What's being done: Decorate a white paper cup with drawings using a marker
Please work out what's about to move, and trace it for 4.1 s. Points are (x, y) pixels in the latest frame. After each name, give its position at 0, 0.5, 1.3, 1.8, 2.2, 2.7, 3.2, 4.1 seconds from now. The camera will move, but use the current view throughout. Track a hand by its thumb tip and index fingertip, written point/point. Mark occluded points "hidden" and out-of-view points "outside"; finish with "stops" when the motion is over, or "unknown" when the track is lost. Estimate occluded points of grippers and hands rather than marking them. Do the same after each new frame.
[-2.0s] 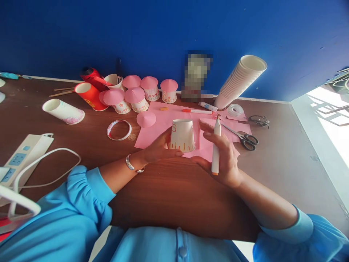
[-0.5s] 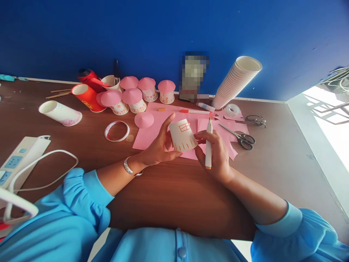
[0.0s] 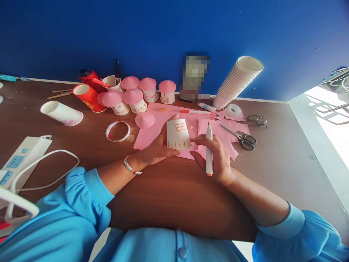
white marker with orange end: (209, 149) (223, 156) (221, 163) (217, 167) (215, 166) stops
left hand: (182, 154)/(180, 114) (175, 151)/(186, 124) (179, 149)/(185, 127) (180, 153)/(190, 126) (182, 153)/(191, 126) (184, 153)/(192, 128) (181, 153)/(190, 127) (184, 154)/(194, 128)
right hand: (194, 151)/(195, 139) (210, 156)/(201, 142) (199, 157)/(201, 157) (198, 158)/(196, 158) stops

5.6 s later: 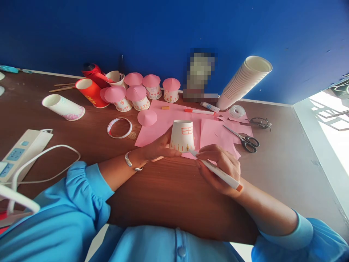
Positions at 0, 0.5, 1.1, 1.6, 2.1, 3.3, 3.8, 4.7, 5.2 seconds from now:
white marker with orange end: (215, 170) (214, 171) (215, 171) (219, 145) (210, 144) (215, 169) stops
left hand: (185, 155)/(192, 135) (184, 155)/(191, 135) (185, 155)/(194, 129) (182, 152)/(191, 135) (188, 165)/(198, 132) (187, 153)/(190, 132) stops
right hand: (199, 159)/(196, 159) (199, 160)/(197, 161) (199, 160)/(197, 162) (194, 152)/(205, 134) (186, 157)/(196, 134) (200, 161)/(199, 162) (199, 159)/(199, 160) (199, 160)/(199, 162) (199, 160)/(198, 163)

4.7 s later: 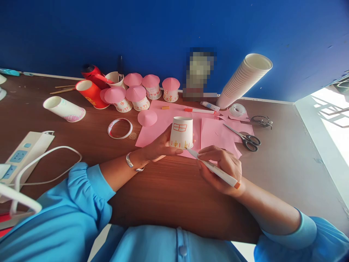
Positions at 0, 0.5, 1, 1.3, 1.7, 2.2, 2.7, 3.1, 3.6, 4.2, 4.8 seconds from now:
white marker with orange end: (213, 168) (214, 169) (213, 168) (212, 169) (213, 170) (221, 166) (222, 167) (221, 168) (218, 173) (218, 169) (215, 168)

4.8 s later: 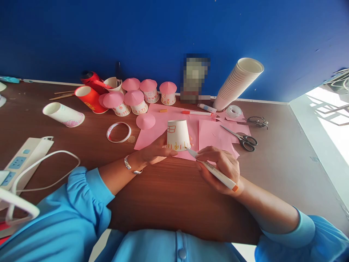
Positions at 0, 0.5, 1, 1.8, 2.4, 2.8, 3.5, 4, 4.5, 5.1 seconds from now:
white paper cup with window drawings: (178, 136) (179, 137) (179, 136) (179, 137) (178, 138) (178, 137) (182, 144) (185, 142) (181, 137) (180, 137)
white marker with orange end: (212, 169) (211, 169) (212, 171) (213, 171) (214, 169) (214, 172) (210, 142) (206, 142) (224, 163) (219, 170)
left hand: (180, 154)/(191, 132) (180, 156)/(192, 134) (180, 155)/(191, 131) (181, 157)/(192, 137) (180, 157)/(193, 141) (180, 158)/(192, 134) (176, 163)/(192, 145) (190, 165)/(194, 133) (184, 158)/(186, 132) (184, 158)/(185, 133)
right hand: (198, 161)/(197, 162) (198, 161)/(196, 163) (199, 162)/(196, 165) (199, 162)/(198, 165) (200, 160)/(199, 163) (199, 162)/(198, 166) (186, 164)/(197, 135) (185, 158)/(192, 131) (212, 160)/(202, 148) (202, 162)/(201, 165)

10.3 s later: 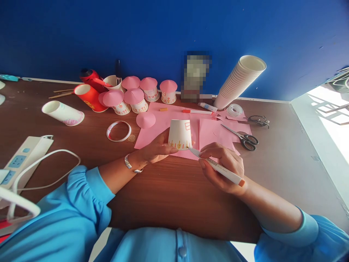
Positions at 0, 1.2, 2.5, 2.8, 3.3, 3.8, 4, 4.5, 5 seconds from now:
white paper cup with window drawings: (180, 135) (180, 135) (180, 136) (180, 135) (184, 141) (184, 141) (182, 136) stops
white marker with orange end: (217, 167) (219, 168) (216, 168) (227, 158) (211, 140) (209, 142) (228, 163) (215, 173) (212, 172)
left hand: (182, 150)/(190, 134) (181, 152)/(190, 133) (181, 152)/(190, 133) (180, 152)/(190, 131) (178, 156)/(192, 135) (187, 160)/(191, 133) (184, 156)/(186, 133) stops
right hand: (202, 158)/(201, 161) (203, 159)/(203, 163) (202, 159)/(201, 163) (208, 158)/(203, 152) (190, 157)/(199, 127) (189, 155)/(199, 129) (210, 163)/(207, 141) (200, 164)/(199, 166) (199, 162)/(199, 166)

